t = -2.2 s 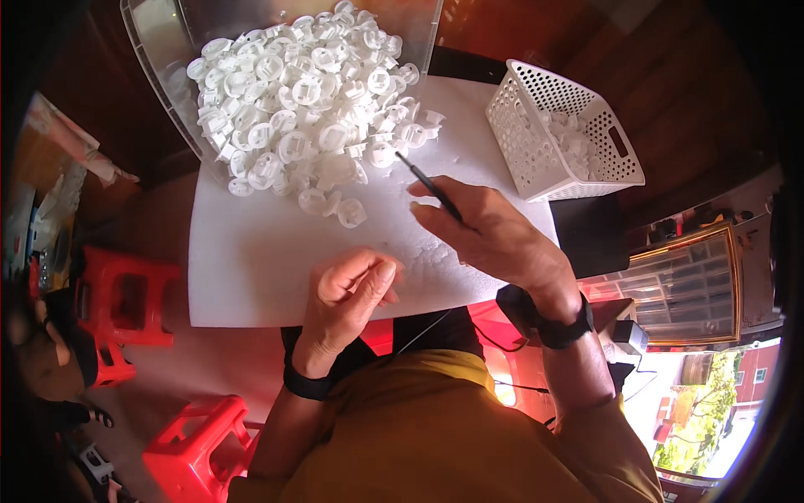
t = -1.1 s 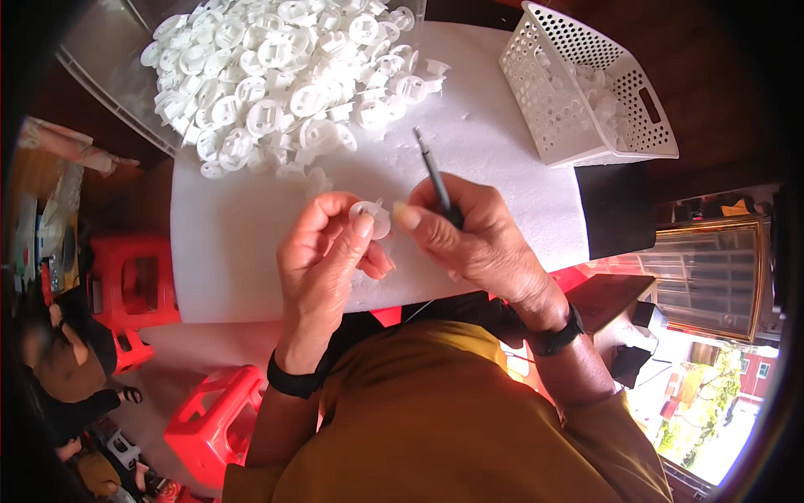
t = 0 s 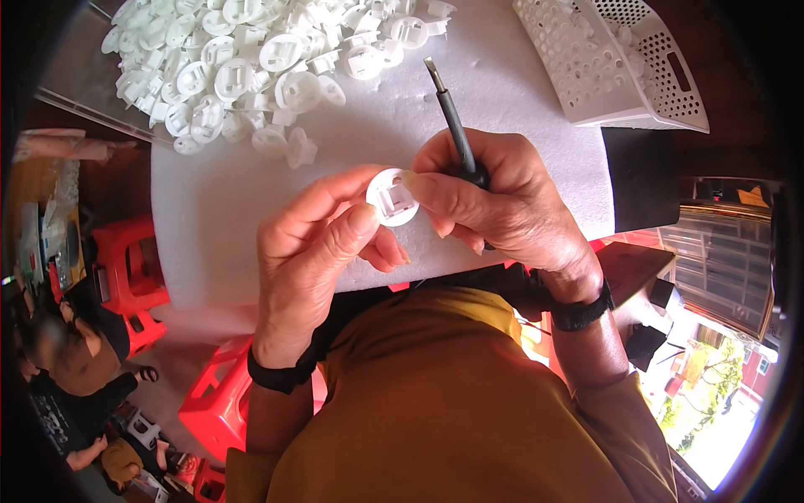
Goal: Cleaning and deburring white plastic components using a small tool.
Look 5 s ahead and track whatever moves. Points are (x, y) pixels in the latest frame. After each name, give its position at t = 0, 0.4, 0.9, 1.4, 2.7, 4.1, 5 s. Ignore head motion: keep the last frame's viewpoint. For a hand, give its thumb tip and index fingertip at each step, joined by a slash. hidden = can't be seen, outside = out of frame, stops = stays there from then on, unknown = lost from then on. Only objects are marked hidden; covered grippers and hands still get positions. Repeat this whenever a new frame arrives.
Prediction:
small gray and black screwdriver: (459, 136) (476, 140) (469, 144) (468, 147) (460, 164) (424, 213) (435, 193)
round white plastic component: (393, 197) (376, 185) (376, 181) (387, 191) (402, 196) (389, 195) (395, 201)
left hand: (363, 207)/(381, 169) (336, 199)/(353, 144) (367, 214)/(352, 161) (363, 217)/(353, 150) (374, 215)/(384, 163) (381, 201)/(393, 170) (386, 201)/(403, 186)
right hand: (412, 183)/(418, 196) (421, 176)/(430, 201) (409, 178)/(415, 199) (411, 200)/(414, 193) (420, 216)/(424, 204) (423, 224)/(419, 202) (424, 220)/(430, 208)

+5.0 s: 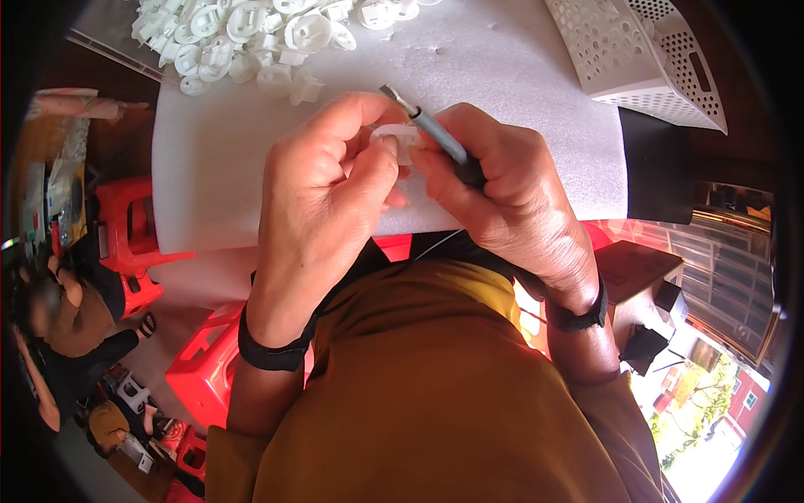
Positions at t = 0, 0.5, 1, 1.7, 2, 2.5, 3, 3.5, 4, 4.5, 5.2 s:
small gray and black screwdriver: (440, 136) (426, 150) (473, 112) (474, 97) (473, 164) (453, 164) (444, 158) (431, 150) (421, 149) (425, 144) (412, 137)
round white plastic component: (396, 141) (404, 143) (413, 145) (399, 135) (380, 111) (383, 112) (378, 111) stops
left hand: (386, 138)/(405, 127) (385, 158)/(391, 128) (385, 154)/(406, 111) (365, 144)/(393, 104) (352, 121)/(376, 84) (353, 122)/(376, 87) (353, 120)/(372, 86) stops
right hand: (426, 163)/(433, 152) (428, 172)/(430, 156) (429, 157)/(437, 169) (429, 149)/(432, 157) (483, 202)/(476, 182) (466, 197)/(463, 169) (464, 188)/(454, 161) (465, 190)/(451, 159) (448, 190)/(438, 162) (476, 180)/(455, 147) (476, 179)/(445, 135)

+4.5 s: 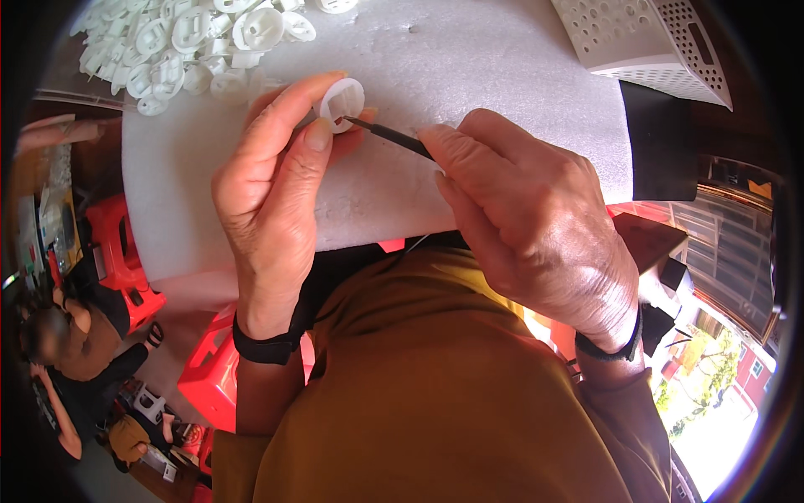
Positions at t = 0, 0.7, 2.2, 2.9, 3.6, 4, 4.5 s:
small gray and black screwdriver: (404, 141) (389, 133) (490, 53) outside (413, 50) (440, 63) (427, 85)
round white plastic component: (342, 104) (342, 110) (421, 86) hidden hidden hidden hidden
round white plastic component: (335, 4) (335, 4) (335, 4) (347, 67) (359, 128) (365, 128) (366, 136)
left hand: (322, 121)/(335, 79) (322, 123)/(334, 81) (305, 138)/(327, 83) (331, 132)/(358, 100) (336, 126)/(350, 83) (333, 145)/(352, 85) (341, 163)/(346, 98)
right hand: (466, 178)/(438, 142) (466, 176)/(427, 128) (486, 90)/(508, 104) (349, 10)/outside (362, 114)/(385, 123) (390, 123)/(403, 150) (389, 152)/(392, 163)

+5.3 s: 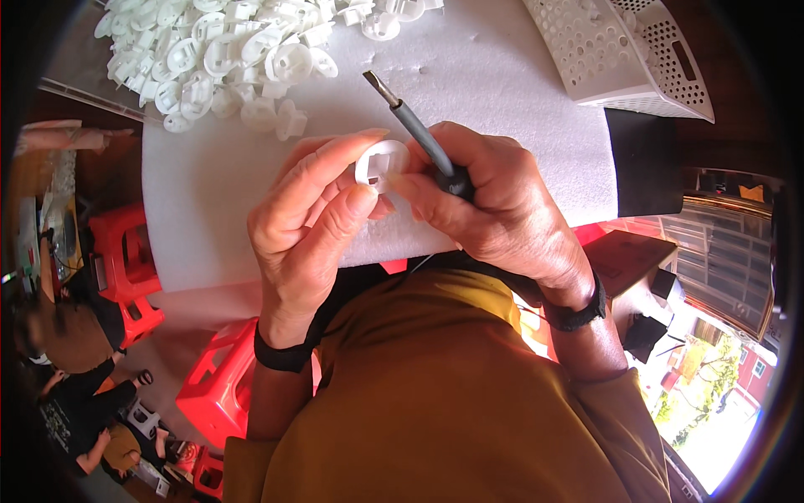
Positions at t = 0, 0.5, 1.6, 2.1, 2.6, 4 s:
small gray and black screwdriver: (425, 140) (403, 168) (417, 165) (414, 171) (393, 188) (427, 135)
left hand: (366, 192)/(371, 137) (370, 180)/(377, 143) (367, 173)/(384, 137) (375, 184)/(382, 162) (379, 172)/(375, 158) (370, 169)/(388, 133)
right hand: (411, 184)/(412, 187) (415, 184)/(417, 171) (422, 192)/(426, 175) (420, 196)/(423, 175) (416, 196)/(410, 177) (402, 183)/(405, 189)

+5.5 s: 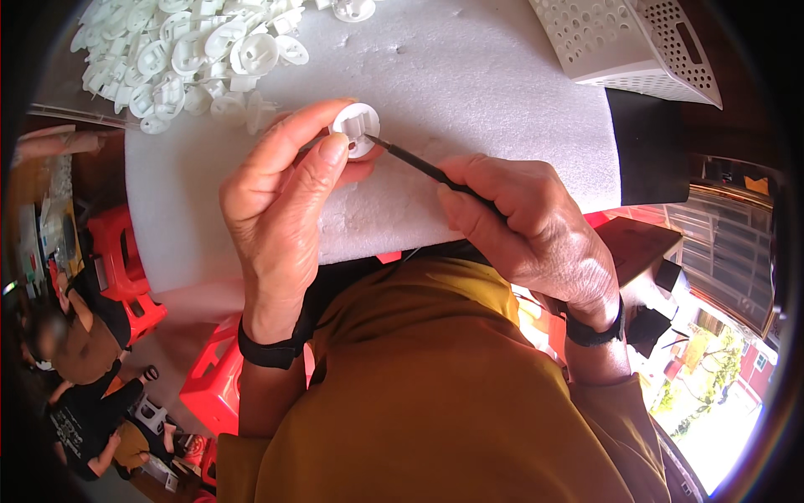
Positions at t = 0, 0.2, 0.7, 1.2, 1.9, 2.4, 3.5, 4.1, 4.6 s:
small gray and black screwdriver: hidden (428, 172) (414, 169) (416, 163) (401, 162) (409, 162) hidden outside outside
pile of white plastic components: (191, 53) (191, 53) (191, 53) (191, 53) (191, 53) (191, 53) (191, 53) outside outside
left hand: (335, 137)/(346, 102) (332, 138)/(346, 103) (333, 144)/(348, 107) (347, 142)/(354, 110) (325, 147)/(337, 109) (350, 152)/(356, 112) (373, 168)/(388, 137) (199, 142)/(191, 99) (221, 127)/(219, 84)

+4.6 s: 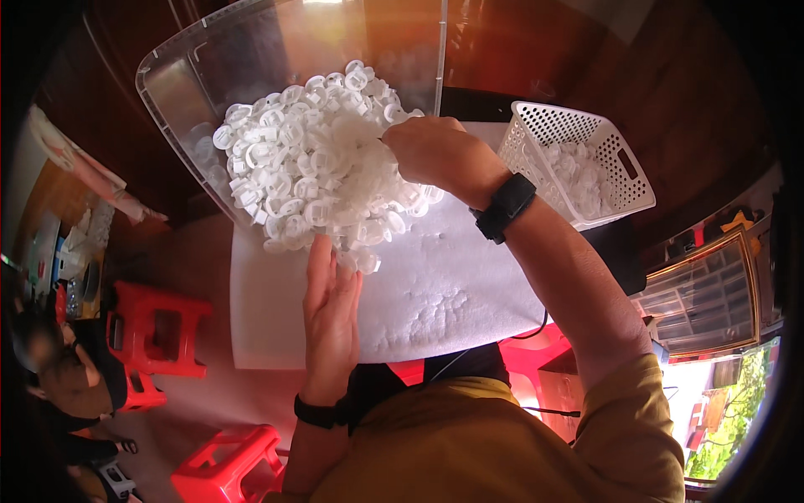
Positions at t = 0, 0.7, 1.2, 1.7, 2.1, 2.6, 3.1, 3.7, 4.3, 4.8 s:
small gray and black screwdriver: (382, 140) (331, 146) (378, 181) (474, 219) (461, 226) (376, 304) (310, 315) (391, 272) (475, 252) (469, 265)
round white plastic component: hidden hidden hidden (290, 351) (296, 352) (304, 352) (312, 353) (368, 313) (430, 281) (447, 285)
pile of white plastic components: (320, 161) (318, 163) (330, 168) (345, 187) stops
left hand: (346, 269)/(332, 237) (358, 280)/(342, 245) (393, 286)/(374, 240) (362, 298)/(338, 258) (357, 289)/(350, 255) (244, 282)/(280, 249) (206, 303)/(230, 262) (274, 310)/(284, 257) (414, 286)/(413, 266) (427, 296)/(431, 271)
right hand: (414, 154)/(409, 150) (366, 160)/(362, 158) (418, 191)/(411, 189) (477, 236)/(487, 229) (464, 245)/(472, 236) (379, 331)/(389, 323) (318, 348)/(316, 336) (372, 306)/(369, 311) (455, 283)/(447, 283) (453, 297)/(450, 301)

